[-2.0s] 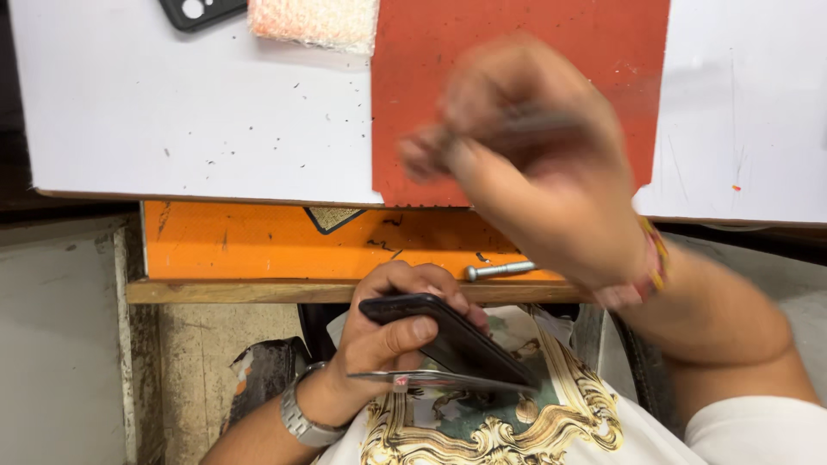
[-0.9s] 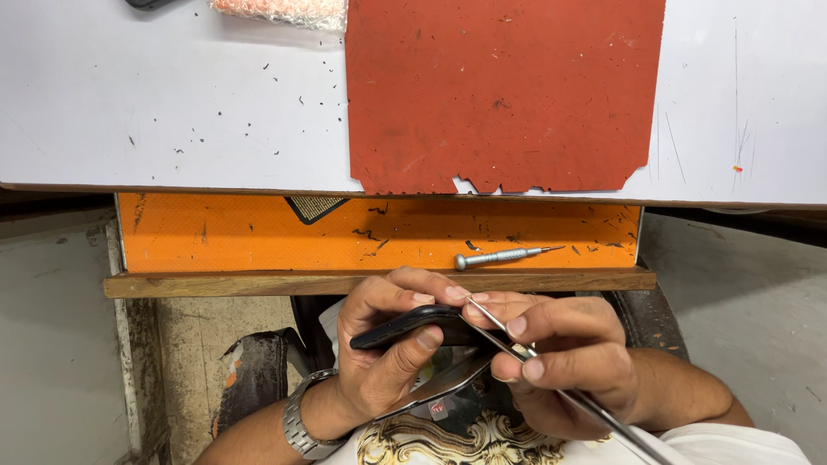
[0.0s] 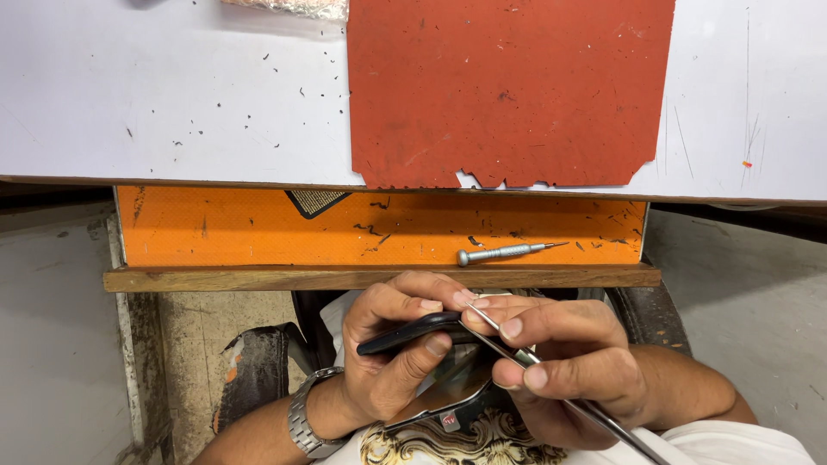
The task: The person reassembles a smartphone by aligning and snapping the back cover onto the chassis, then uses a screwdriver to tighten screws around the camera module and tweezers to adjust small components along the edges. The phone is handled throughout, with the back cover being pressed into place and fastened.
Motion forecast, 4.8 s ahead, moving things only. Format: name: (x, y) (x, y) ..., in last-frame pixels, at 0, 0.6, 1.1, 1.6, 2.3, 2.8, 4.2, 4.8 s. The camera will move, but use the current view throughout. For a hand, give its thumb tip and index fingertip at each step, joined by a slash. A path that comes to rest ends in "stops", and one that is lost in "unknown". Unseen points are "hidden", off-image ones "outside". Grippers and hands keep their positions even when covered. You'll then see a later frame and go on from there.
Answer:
metal tweezers: (563, 390) (571, 390) (535, 389) (558, 386) (589, 370) (586, 392) (568, 393) (565, 396)
left hand: (440, 342)/(434, 315) (444, 339)/(435, 314) (443, 337)/(436, 310) (431, 326)/(428, 299) (398, 335)/(411, 310) (405, 333)/(417, 314) (431, 321)/(426, 303) (438, 329)/(432, 307)
right hand: (502, 364)/(537, 362) (505, 358)/(539, 362) (502, 359)/(520, 366) (496, 347)/(529, 354) (518, 363)/(564, 329) (508, 376)/(552, 336) (493, 352)/(513, 338) (492, 362)/(516, 342)

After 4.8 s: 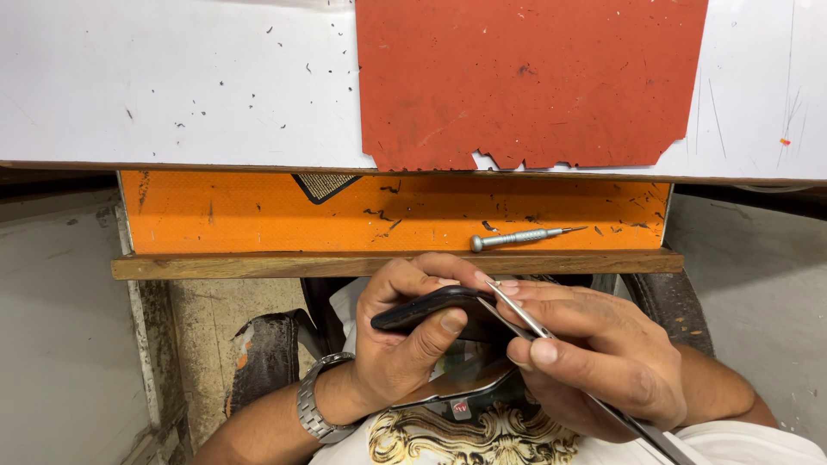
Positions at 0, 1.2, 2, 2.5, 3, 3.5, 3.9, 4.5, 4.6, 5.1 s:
smartphone body with screen: (459, 323) (468, 322) (480, 328) (457, 341) (467, 325) (483, 295) (502, 292) (518, 337) stops
metal tweezers: (592, 390) (578, 396) (648, 378) (627, 403) (579, 279) (549, 200) stops
left hand: (454, 318)/(447, 295) (470, 320)/(463, 302) (468, 325)/(461, 299) (436, 334)/(443, 308) (426, 292)/(434, 274) (417, 196)/(467, 228) (483, 259)/(476, 213) (556, 363)/(551, 244) stops
right hand: (511, 352)/(540, 333) (508, 356)/(529, 315) (548, 343)/(571, 313) (536, 364)/(553, 350) (544, 276)/(551, 248) (549, 265)/(540, 233) (551, 278)/(529, 238) (557, 300)/(640, 288) (555, 298)/(635, 293) (564, 300)/(643, 293)

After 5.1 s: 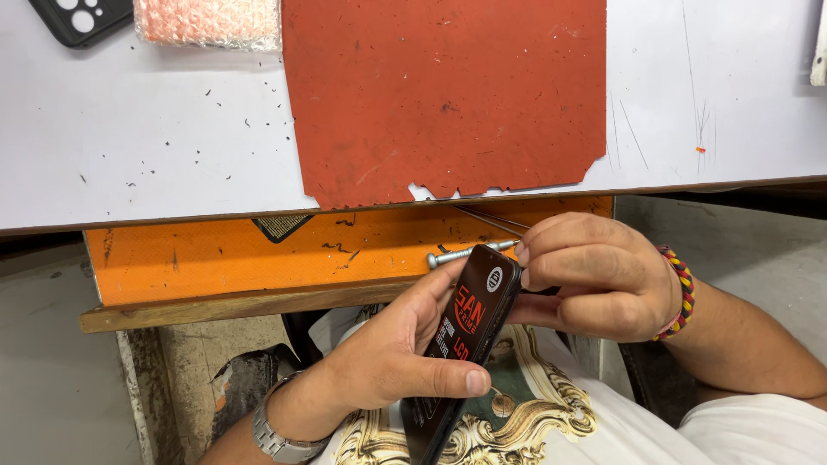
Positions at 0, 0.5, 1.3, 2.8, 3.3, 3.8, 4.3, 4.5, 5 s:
smartphone body with screen: (457, 351) (459, 345) (459, 349) (414, 294) (430, 264) (430, 270) (447, 274) (461, 293) (486, 309)
left hand: (492, 380)/(498, 263) (498, 382)/(496, 257) (490, 405)/(492, 268) (419, 346)/(474, 238) (412, 279)/(461, 174) (444, 281)/(476, 192) (440, 285)/(478, 189) (451, 276)/(496, 202) (478, 293)/(525, 191)
right hand: (503, 315)/(562, 303) (515, 310)/(562, 296) (502, 315)/(562, 286) (525, 252)/(454, 226) (563, 283)/(489, 211) (525, 295)/(575, 324) (534, 282)/(595, 307) (548, 309)/(623, 310) (568, 333)/(671, 292)

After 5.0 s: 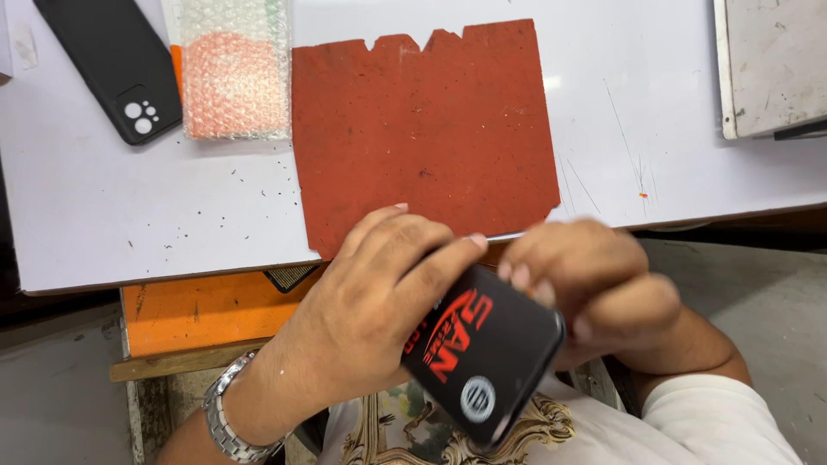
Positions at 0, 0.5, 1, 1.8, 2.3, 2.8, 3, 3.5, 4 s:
smartphone body with screen: (455, 338) (447, 267) (413, 203) (465, 221) (426, 182) (425, 186) (420, 186) (395, 183) (389, 181)
teal phone back cover: hidden (447, 264) (413, 200) (470, 219) (430, 179) (430, 182) (428, 177) (430, 166) (441, 147)
left hand: (452, 327)/(475, 238) (464, 281)/(500, 234) (301, 220)/(418, 151) (447, 253)/(482, 183) (439, 228)/(408, 137) (447, 243)/(402, 137) (443, 240)/(397, 133) (422, 228)/(393, 135) (418, 228)/(393, 134)
right hand: (510, 349)/(579, 310) (479, 250)/(472, 164) (476, 267)/(467, 183) (503, 189)/(493, 135) (460, 311)/(447, 200) (465, 304)/(445, 207) (474, 288)/(451, 194) (485, 261)/(460, 177) (499, 219)/(489, 173)

